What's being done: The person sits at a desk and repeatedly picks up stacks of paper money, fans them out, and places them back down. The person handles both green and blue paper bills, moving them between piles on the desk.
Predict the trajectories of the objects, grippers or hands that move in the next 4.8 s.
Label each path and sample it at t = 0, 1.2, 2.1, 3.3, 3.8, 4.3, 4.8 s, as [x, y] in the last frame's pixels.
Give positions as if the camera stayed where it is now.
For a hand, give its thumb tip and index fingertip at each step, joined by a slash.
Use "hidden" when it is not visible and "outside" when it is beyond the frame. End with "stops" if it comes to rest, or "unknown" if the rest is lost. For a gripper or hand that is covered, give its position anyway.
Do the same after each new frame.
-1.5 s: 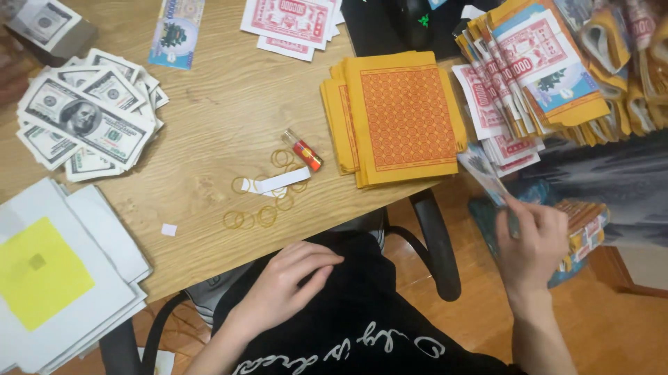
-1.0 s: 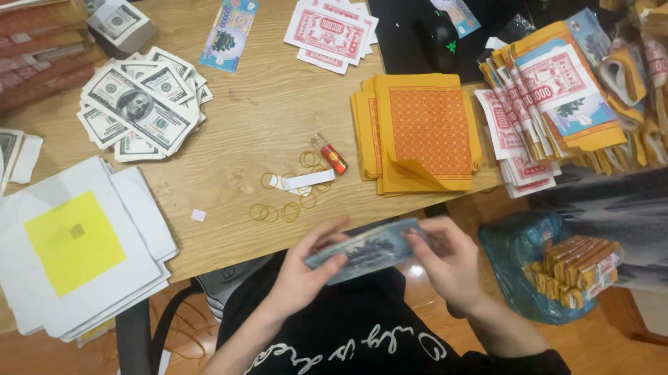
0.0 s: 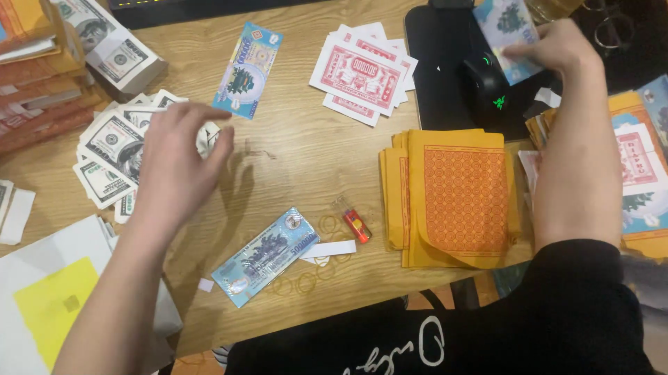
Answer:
thin bunch of blue paper bills: [247, 70] [249, 45] [220, 68] [268, 65] [273, 82] [271, 89] [261, 90]
thin bunch of blue paper bills: [508, 36] [334, 53] [338, 59] [296, 112] [270, 142] [284, 155] [286, 137]
left hand: [226, 129]/[227, 116] [253, 76]/[235, 68] [221, 75]/[224, 65] [267, 103]/[278, 68] [270, 128]/[283, 108] [268, 112]/[284, 119] [242, 98]/[279, 107]
right hand: [504, 56]/[519, 49] [349, 55]/[357, 67] [352, 60]/[345, 50] [326, 124]/[321, 108] [315, 125]/[314, 126] [320, 140]/[314, 138] [328, 136]/[328, 129]

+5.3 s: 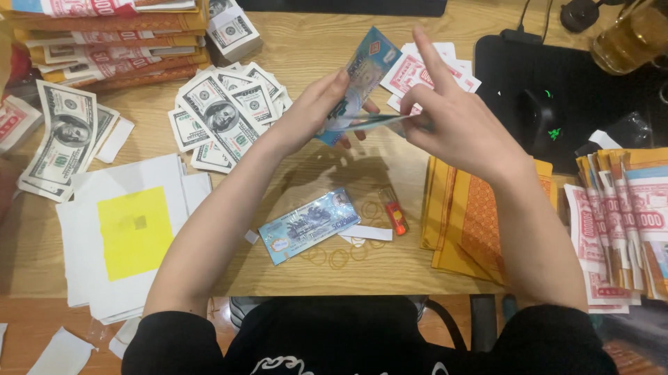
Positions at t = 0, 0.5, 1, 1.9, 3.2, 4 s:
thick stack of blue paper bills: [309, 225] [309, 225] [328, 218] [333, 282] outside outside
thin bunch of blue paper bills: [359, 83] [341, 76] [327, 76] stops
thin bunch of blue paper bills: [376, 123] [485, 62] [416, 119] [376, 160] stops
left hand: [352, 74]/[370, 85] [325, 77]/[320, 67] [334, 245]/[318, 202] [335, 270]/[337, 250] [353, 368]/[371, 360] [347, 350]/[354, 355]
right hand: [413, 125]/[418, 119] [478, 74]/[479, 61] [419, 135]/[422, 127] [350, 268]/[346, 247] [376, 336]/[363, 316] [366, 353]/[359, 348]

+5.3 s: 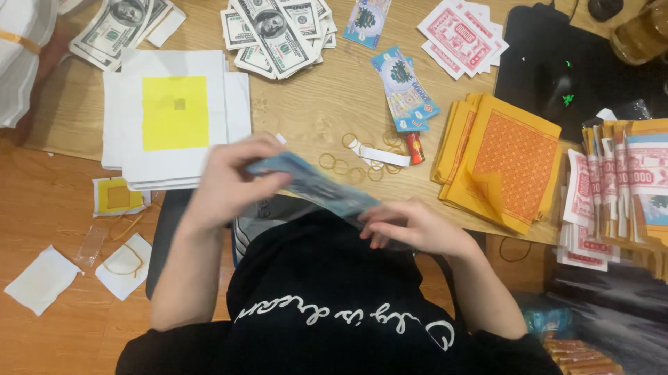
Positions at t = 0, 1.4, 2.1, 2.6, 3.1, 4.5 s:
thick stack of blue paper bills: [318, 191] [310, 164] [332, 172] [317, 168] [361, 117] [386, 136]
thin bunch of blue paper bills: [404, 89] [404, 89] [404, 89] [404, 89] [397, 91] [446, 66]
left hand: [286, 180]/[282, 170] [300, 179]/[261, 145] [355, 158]/[351, 154] [342, 146]/[341, 142] [371, 103]/[378, 100] [399, 105]/[399, 89]
right hand: [372, 228]/[362, 223] [343, 188]/[347, 163] [399, 152]/[390, 140] [370, 149]/[372, 142] [410, 85]/[418, 89] [405, 85]/[408, 49]

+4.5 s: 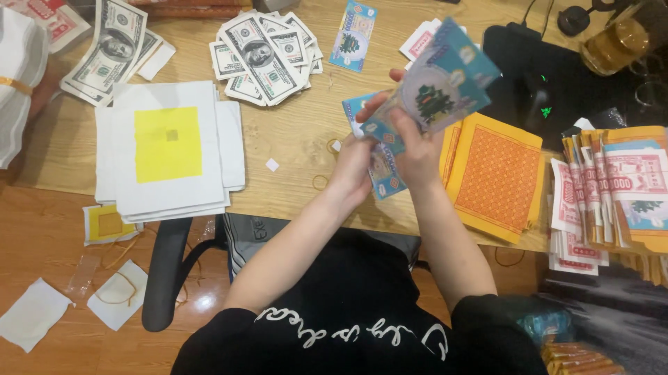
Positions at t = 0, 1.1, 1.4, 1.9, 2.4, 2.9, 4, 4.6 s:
thick stack of blue paper bills: [378, 156] [307, 97] [314, 101] [353, 152] [357, 162] [356, 161] [341, 127] [339, 145]
thin bunch of blue paper bills: [430, 92] [375, 121] [375, 121] [438, 107] [463, 117] [455, 117] [390, 150] [374, 161]
left hand: [389, 126]/[388, 111] [336, 88]/[326, 62] [343, 95]/[335, 69] [386, 144]/[376, 136] [385, 162]/[377, 141] [386, 173]/[377, 141] [379, 138]/[361, 110] [371, 166]/[358, 120]
right hand: [393, 112]/[394, 78] [403, 129]/[405, 90] [397, 130]/[397, 95] [412, 111]/[412, 88] [469, 107]/[464, 79] [453, 117]/[440, 91] [390, 134]/[395, 109] [380, 176]/[369, 151]

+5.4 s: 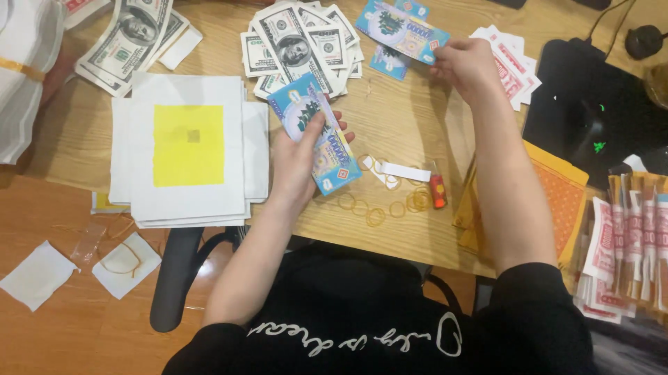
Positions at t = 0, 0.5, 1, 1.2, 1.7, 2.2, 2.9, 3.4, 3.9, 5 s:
thick stack of blue paper bills: [314, 133] [315, 136] [356, 148] [367, 154] [373, 166] [377, 172] [374, 179] [388, 193] [390, 200] [404, 204]
thin bunch of blue paper bills: hidden hidden [394, 139] [437, 139] [431, 169] [427, 177] [436, 185] [482, 194] [504, 170] [523, 199]
left hand: [321, 115]/[327, 104] [327, 119]/[331, 114] [377, 120]/[381, 122] [384, 136]/[385, 137] [405, 155]/[400, 149] [417, 168]/[407, 155] [404, 161]/[408, 152] [424, 192]/[417, 172] [419, 199]/[409, 186] [419, 206]/[416, 192]
right hand: [434, 50]/[444, 60] [423, 42]/[427, 18] [386, 140]/[393, 121] [429, 138]/[433, 131] [422, 161]/[429, 153] [413, 176]/[424, 167] [423, 175]/[440, 155] [462, 175]/[449, 156] [494, 163]/[492, 139] [494, 192]/[489, 173]

